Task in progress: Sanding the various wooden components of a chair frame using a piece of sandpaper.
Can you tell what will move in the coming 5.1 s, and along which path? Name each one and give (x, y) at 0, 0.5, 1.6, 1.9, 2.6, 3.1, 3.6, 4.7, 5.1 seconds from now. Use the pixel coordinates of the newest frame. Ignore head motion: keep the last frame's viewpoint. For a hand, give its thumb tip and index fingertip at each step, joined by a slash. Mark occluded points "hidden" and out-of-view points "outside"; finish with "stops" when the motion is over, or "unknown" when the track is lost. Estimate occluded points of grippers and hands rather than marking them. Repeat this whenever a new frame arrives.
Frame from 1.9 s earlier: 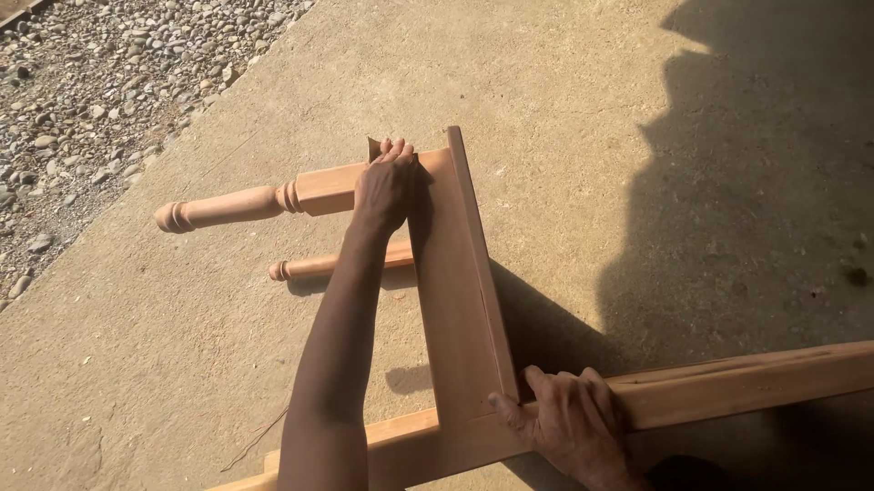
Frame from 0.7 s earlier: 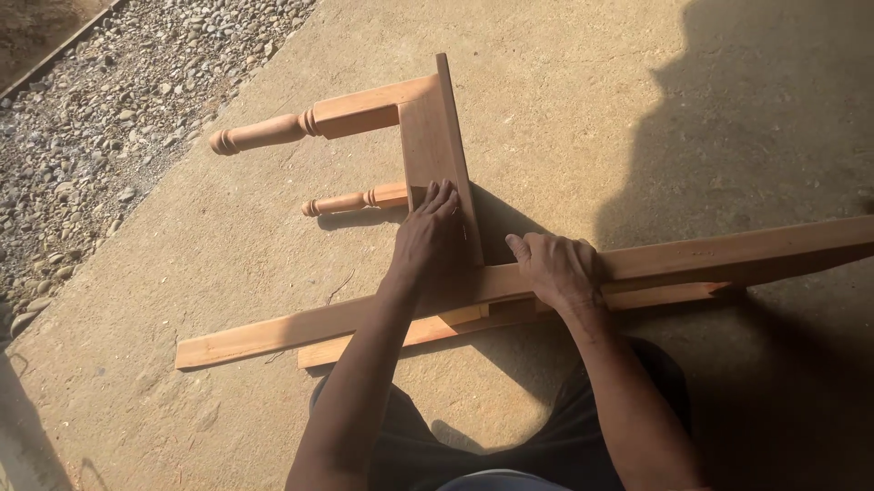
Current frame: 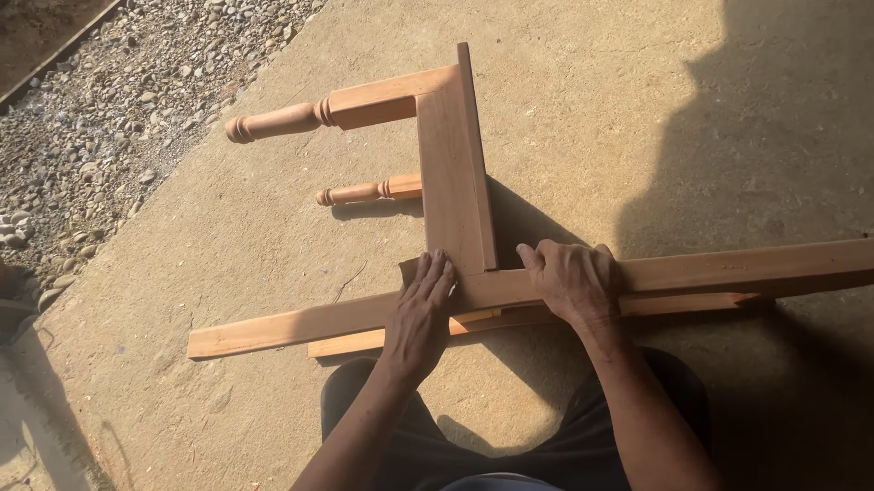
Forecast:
piece of sandpaper: (414, 271) (411, 253) (404, 163) (405, 153) (403, 123) (414, 98) (441, 65) (473, 59) (463, 54)
wooden chair: (463, 241) (464, 238) (464, 240) (467, 239) (468, 235) (469, 242) (477, 239) (468, 225) (468, 224)
left hand: (435, 297)/(448, 263) (442, 273)/(448, 236) (427, 166)/(422, 140) (435, 170)/(432, 138) (430, 133)/(432, 112) (436, 123)/(446, 92) (460, 69)/(462, 46) (483, 66)/(477, 54) (475, 49)/(482, 53)
right hand: (519, 250)/(544, 271) (517, 248)/(542, 268) (520, 251)/(541, 262) (518, 254)/(540, 268) (517, 248)/(538, 253) (513, 260)/(535, 268) (517, 261)/(545, 241) (504, 261)/(523, 273) (508, 252)/(524, 268)

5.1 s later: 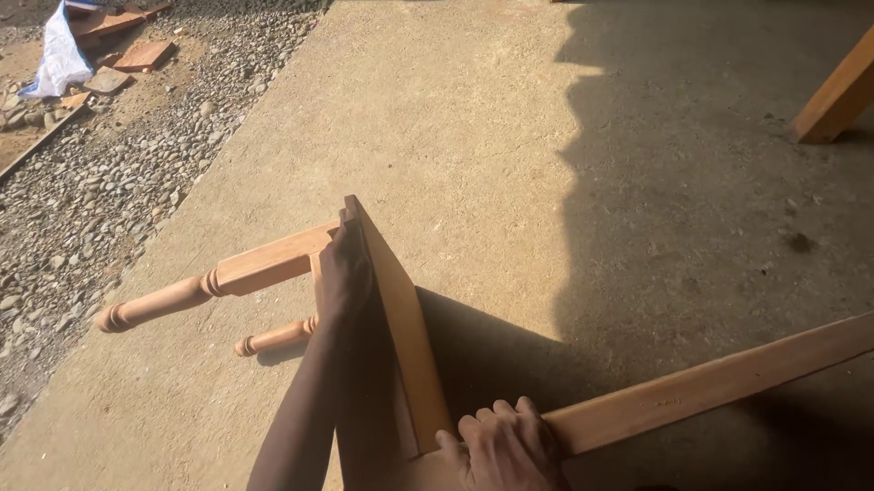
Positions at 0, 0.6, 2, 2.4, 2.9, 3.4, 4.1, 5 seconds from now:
piece of sandpaper: (337, 229) (341, 232) (376, 443) (365, 339) (364, 292) (357, 274) (351, 221) (365, 324)
wooden chair: (391, 415) (386, 419) (383, 442) (404, 439) (397, 423) (397, 428) (400, 427) (402, 434)
left hand: (348, 224)/(359, 221) (357, 237)/(354, 203) (408, 465)/(386, 417) (400, 350)/(384, 319) (395, 313)/(387, 285) (386, 294)/(379, 268) (378, 237)/(374, 210) (388, 335)/(380, 307)
right hand: (444, 438)/(468, 448) (445, 441)/(477, 461) (450, 441)/(479, 458) (459, 442)/(492, 463) (460, 437)/(493, 460) (460, 440)/(490, 465) (464, 435)/(488, 465) (456, 443)/(486, 469)

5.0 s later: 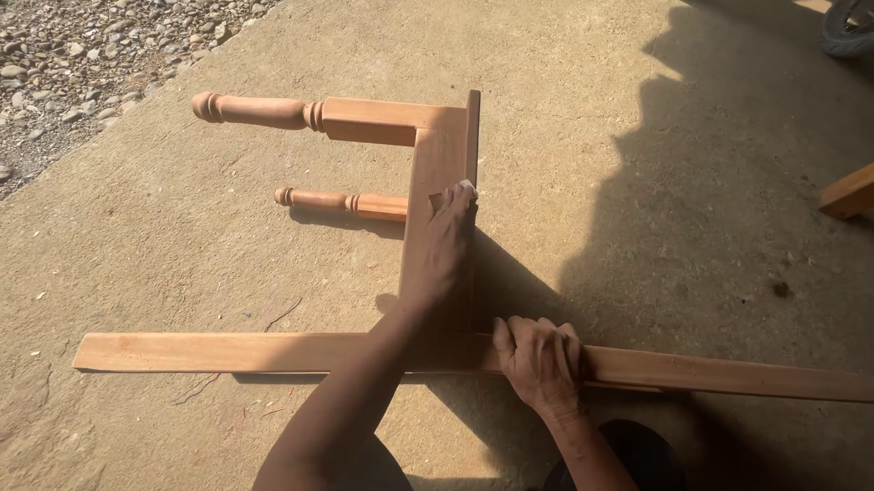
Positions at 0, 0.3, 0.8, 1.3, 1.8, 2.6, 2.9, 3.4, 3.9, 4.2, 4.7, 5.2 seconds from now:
piece of sandpaper: (448, 199) (450, 163) (451, 171) (449, 160) (448, 160) (375, 348) (281, 339) (94, 352) (114, 359) (212, 344) (178, 342) (86, 343)
wooden chair: (449, 301) (447, 305) (441, 302) (437, 307) (434, 302) (442, 293) (445, 291) (461, 275) (459, 281) (451, 279) stops
left hand: (466, 216)/(467, 189) (473, 180)/(470, 151) (478, 191)/(475, 170) (471, 178)/(472, 159) (465, 188)/(472, 153) (389, 371)/(400, 336) (311, 359)/(309, 326) (151, 351)/(139, 330) (157, 358)/(138, 337) (232, 365)/(240, 332) (204, 359)/(203, 331) (120, 345)/(86, 329)
right hand: (497, 322)/(513, 350) (496, 326)/(511, 355) (494, 327)/(511, 353) (491, 326)/(508, 349) (490, 329)/(509, 350) (495, 325)/(514, 353) (498, 328)/(519, 356) (511, 316)/(529, 326) (506, 318)/(524, 335) (504, 322)/(517, 336) (502, 322)/(517, 339) (506, 320)/(524, 330)

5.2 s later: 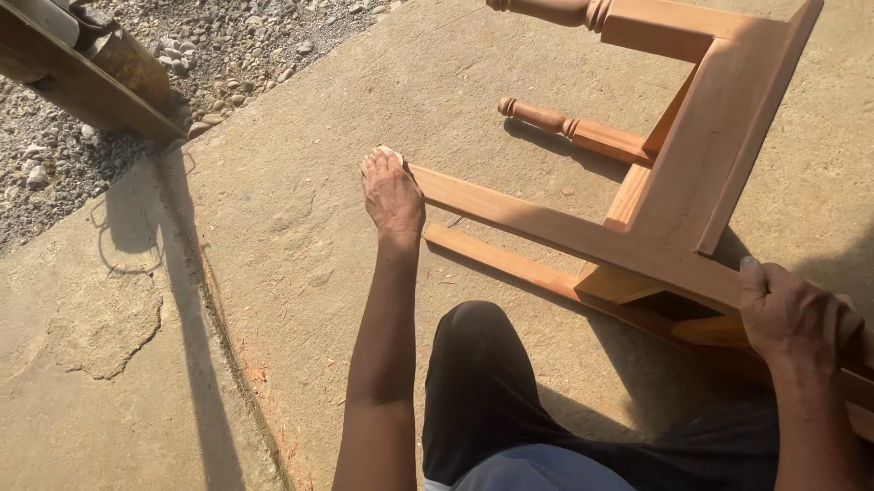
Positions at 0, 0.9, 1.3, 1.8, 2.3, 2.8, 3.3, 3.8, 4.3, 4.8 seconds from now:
piece of sandpaper: (382, 157) (385, 152) (439, 165) (512, 183) (576, 211) (579, 176) outside outside (826, 286) (826, 287)
wooden chair: (686, 211) (679, 212) (678, 210) (684, 212) (654, 200) (709, 197) (711, 199) (687, 195) stops
left hand: (402, 166)/(384, 148) (400, 156)/(385, 145) (450, 176)/(454, 162) (510, 200)/(528, 194) (594, 241)/(608, 215) (543, 183)/(570, 166) (598, 166)/(583, 146) (577, 170)/(535, 203) (584, 170)/(541, 199) (587, 166)/(542, 200)
right hand: (751, 266)/(762, 287) (744, 269)/(754, 293) (745, 263)/(755, 295) (748, 265)/(760, 294) (731, 247)/(755, 264) (769, 284)/(771, 267) outside outside (819, 291)/(797, 267) (810, 296)/(807, 272)

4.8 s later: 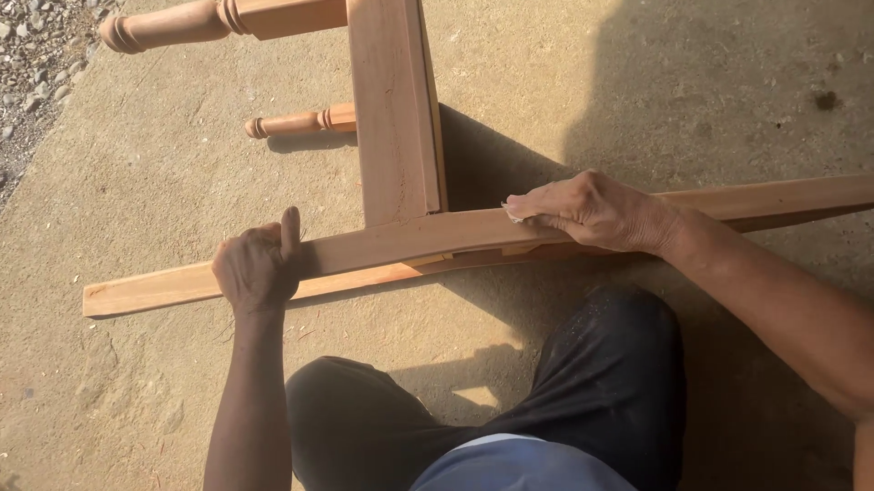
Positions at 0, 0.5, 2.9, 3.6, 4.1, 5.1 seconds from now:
piece of sandpaper: (519, 213) (465, 217) outside (840, 188) (872, 165) (608, 255)
right hand: (515, 225)/(500, 209) (476, 223)/(459, 214) outside (868, 190)/(868, 176) (804, 183)/(801, 161) (606, 260)/(584, 263)

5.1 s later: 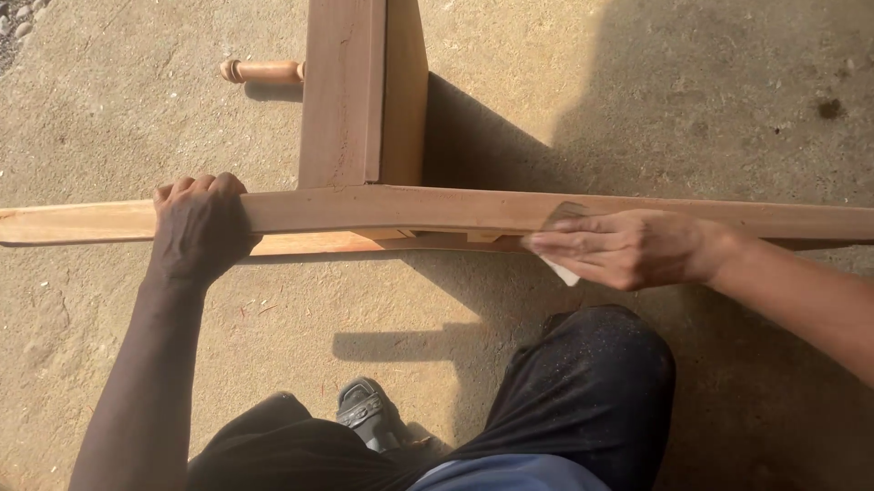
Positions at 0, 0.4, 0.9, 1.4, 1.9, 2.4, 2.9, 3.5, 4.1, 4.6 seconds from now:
piece of sandpaper: (563, 240) (420, 224) (397, 220) (406, 219) (421, 219) (357, 216) (388, 212) (602, 175) outside (777, 169)
wooden chair: (348, 150) (347, 144) (346, 150) (350, 150) (352, 150) (359, 147) (343, 132) (332, 120) (416, 142) (401, 141)
left hand: (260, 223)/(240, 202) (238, 204)/(238, 194) (232, 200)/(235, 204) (237, 198)/(240, 201) (236, 198)/(240, 203) (238, 194)/(240, 198) (239, 197)/(233, 187) (294, 219)/(279, 163) (587, 215)/(574, 178) (580, 215)/(576, 176)
right hand: (560, 246)/(538, 247) (456, 238)/(442, 240) (425, 249)/(409, 250) (432, 251)/(418, 249) (435, 245)/(413, 247) (369, 245)/(354, 246) (397, 246)/(383, 236) (605, 195)/(615, 172) (848, 173)/(846, 153) (796, 177)/(813, 153)

